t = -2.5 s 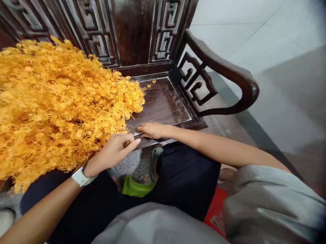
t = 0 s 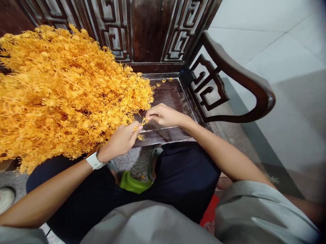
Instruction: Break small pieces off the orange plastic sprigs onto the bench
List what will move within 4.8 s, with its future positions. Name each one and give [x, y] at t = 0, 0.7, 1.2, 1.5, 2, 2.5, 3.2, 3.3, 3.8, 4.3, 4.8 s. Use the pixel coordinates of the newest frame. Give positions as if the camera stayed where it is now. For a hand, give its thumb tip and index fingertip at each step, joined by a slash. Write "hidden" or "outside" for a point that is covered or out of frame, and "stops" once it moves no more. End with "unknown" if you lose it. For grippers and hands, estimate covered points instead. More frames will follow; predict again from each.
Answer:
orange plastic sprig: [141, 127] [141, 135] [143, 140] [143, 140] [142, 139] [133, 126] [144, 135] [144, 143] [144, 141] [145, 140] [140, 138]
small orange plastic floret: [146, 121] [160, 134] [169, 106] [169, 106] hidden hidden hidden hidden hidden hidden hidden
left hand: [142, 128]/[138, 135] [135, 138]/[136, 140] [140, 142]/[138, 145] [139, 144]/[139, 145] [139, 142]/[139, 143] [136, 123]/[132, 121] [142, 140]/[140, 144] [143, 146]/[140, 151] [140, 142]/[136, 147] [142, 142]/[137, 147] [145, 133]/[139, 141]
right hand: [149, 119]/[151, 123] [165, 135]/[164, 136] [164, 123]/[160, 115] [166, 117]/[169, 116] [163, 112]/[163, 110] [138, 130]/[143, 132] [152, 133]/[155, 133] [160, 122]/[161, 123] [170, 109]/[169, 112] [174, 118]/[172, 115] [161, 119]/[159, 116]

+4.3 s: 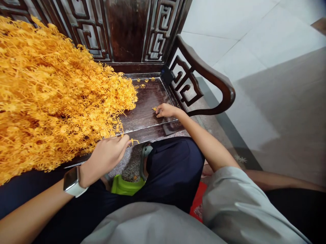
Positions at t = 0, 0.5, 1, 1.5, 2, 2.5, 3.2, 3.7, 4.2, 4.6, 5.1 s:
orange plastic sprig: [131, 140] [125, 138] [119, 132] [122, 127] [119, 128] [125, 139] [119, 137] [121, 139] [121, 138] [119, 129] [114, 127]
left hand: [128, 142]/[123, 148] [130, 133]/[125, 141] [119, 119]/[120, 123] [116, 122]/[121, 118] [117, 120]/[118, 113] [130, 131]/[123, 141] [122, 127]/[120, 136] [126, 130]/[123, 139] [126, 129]/[124, 135] [108, 110]/[117, 117] [115, 119]/[112, 118]
right hand: [158, 116]/[156, 113] [146, 118]/[143, 115] [121, 132]/[122, 123] [122, 112]/[126, 113] [115, 122]/[121, 124] [133, 124]/[136, 126] [159, 108]/[155, 107] [161, 113]/[160, 114] [153, 114]/[152, 107] [130, 137]/[124, 126] [127, 133]/[125, 130]

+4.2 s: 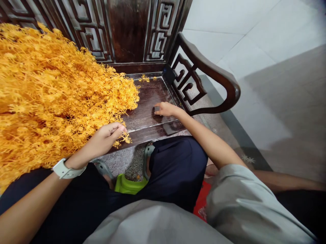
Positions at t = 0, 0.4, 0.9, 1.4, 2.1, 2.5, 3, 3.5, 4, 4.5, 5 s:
orange plastic sprig: [123, 137] [120, 129] [116, 127] [126, 127] [123, 135] [125, 133] [126, 130] [117, 127] [122, 125] [124, 127] [124, 123]
small orange plastic floret: hidden hidden hidden [136, 121] [155, 107] [151, 71] [163, 82] stops
left hand: [127, 128]/[126, 135] [110, 110]/[119, 116] [117, 118]/[114, 117] [125, 125]/[125, 133] [124, 131]/[115, 143] [127, 134]/[118, 143] [122, 122]/[121, 126] [101, 108]/[108, 114] [113, 110]/[122, 117] [128, 121]/[123, 128] [126, 124]/[122, 130]
right hand: [155, 113]/[154, 107] [131, 137]/[126, 126] [129, 132]/[127, 129] [132, 118]/[136, 120] [158, 114]/[157, 105] [157, 117]/[156, 101] [148, 120]/[145, 116] [123, 132]/[126, 134] [124, 119]/[130, 122] [133, 117]/[137, 119] [134, 117]/[135, 119]

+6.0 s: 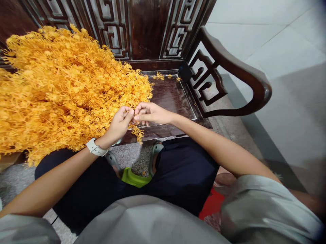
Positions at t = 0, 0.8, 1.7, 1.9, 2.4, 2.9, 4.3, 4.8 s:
orange plastic sprig: [135, 126] [148, 120] [133, 116] [133, 116] [139, 118] [136, 115] [131, 108] [135, 110]
small orange plastic floret: hidden [167, 92] [166, 80] [166, 80] hidden hidden hidden hidden
left hand: [136, 110]/[133, 114] [143, 122]/[136, 130] [135, 116]/[128, 124] [135, 116]/[129, 124] [136, 111]/[137, 108] [136, 109]/[135, 107] [123, 99]/[120, 100] [128, 101]/[124, 103]
right hand: [134, 119]/[137, 115] [165, 95]/[163, 96] [160, 113]/[163, 101] [158, 113]/[157, 107] [137, 123]/[141, 121] [137, 110]/[139, 106] [145, 105]/[140, 105] [141, 109]/[133, 108]

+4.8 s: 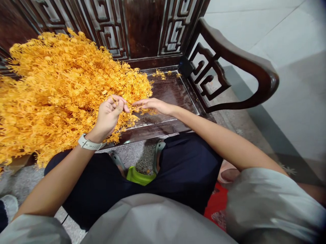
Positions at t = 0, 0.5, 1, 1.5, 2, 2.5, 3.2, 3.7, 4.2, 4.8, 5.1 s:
orange plastic sprig: [134, 109] [137, 106] [144, 109] [140, 120] [136, 120] [133, 119] [147, 114] [142, 124] [142, 122] [124, 117] [129, 114]
small orange plastic floret: hidden hidden hidden hidden hidden hidden [156, 105] [171, 103] [174, 105] hidden hidden
left hand: [126, 100]/[123, 103] [126, 100]/[126, 107] [135, 120]/[139, 124] [133, 130]/[136, 136] [131, 121]/[132, 128] [128, 105]/[128, 112] [142, 116]/[140, 124] [140, 126]/[141, 134] [142, 125]/[142, 132] [115, 96]/[117, 105] [120, 97]/[122, 107]
right hand: [141, 108]/[133, 107] [144, 90]/[148, 100] [149, 89]/[150, 97] [164, 100]/[167, 102] [169, 99]/[172, 98] [155, 114]/[151, 106] [152, 101]/[156, 105] [171, 104]/[175, 103] [171, 108]/[170, 102] [147, 120]/[140, 111] [136, 115]/[137, 116]

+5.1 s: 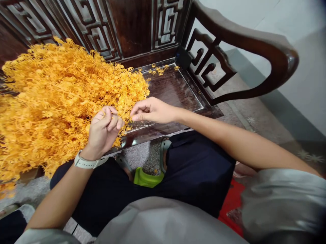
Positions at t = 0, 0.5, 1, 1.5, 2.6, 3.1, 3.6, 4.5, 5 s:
orange plastic sprig: [123, 121] [125, 120] [126, 121] [126, 122] hidden [124, 138] [122, 132] [129, 129] [130, 131]
small orange plastic floret: hidden [167, 99] [175, 109] stops
small orange plastic floret: hidden hidden hidden hidden hidden hidden hidden [178, 92] [173, 115]
left hand: [112, 104]/[115, 114] [118, 113]/[119, 120] [116, 110]/[119, 115] [118, 112]/[118, 116] unknown
right hand: [131, 121]/[133, 121] [163, 95]/[169, 98] [172, 100]/[175, 99] [178, 115]/[171, 97] unknown

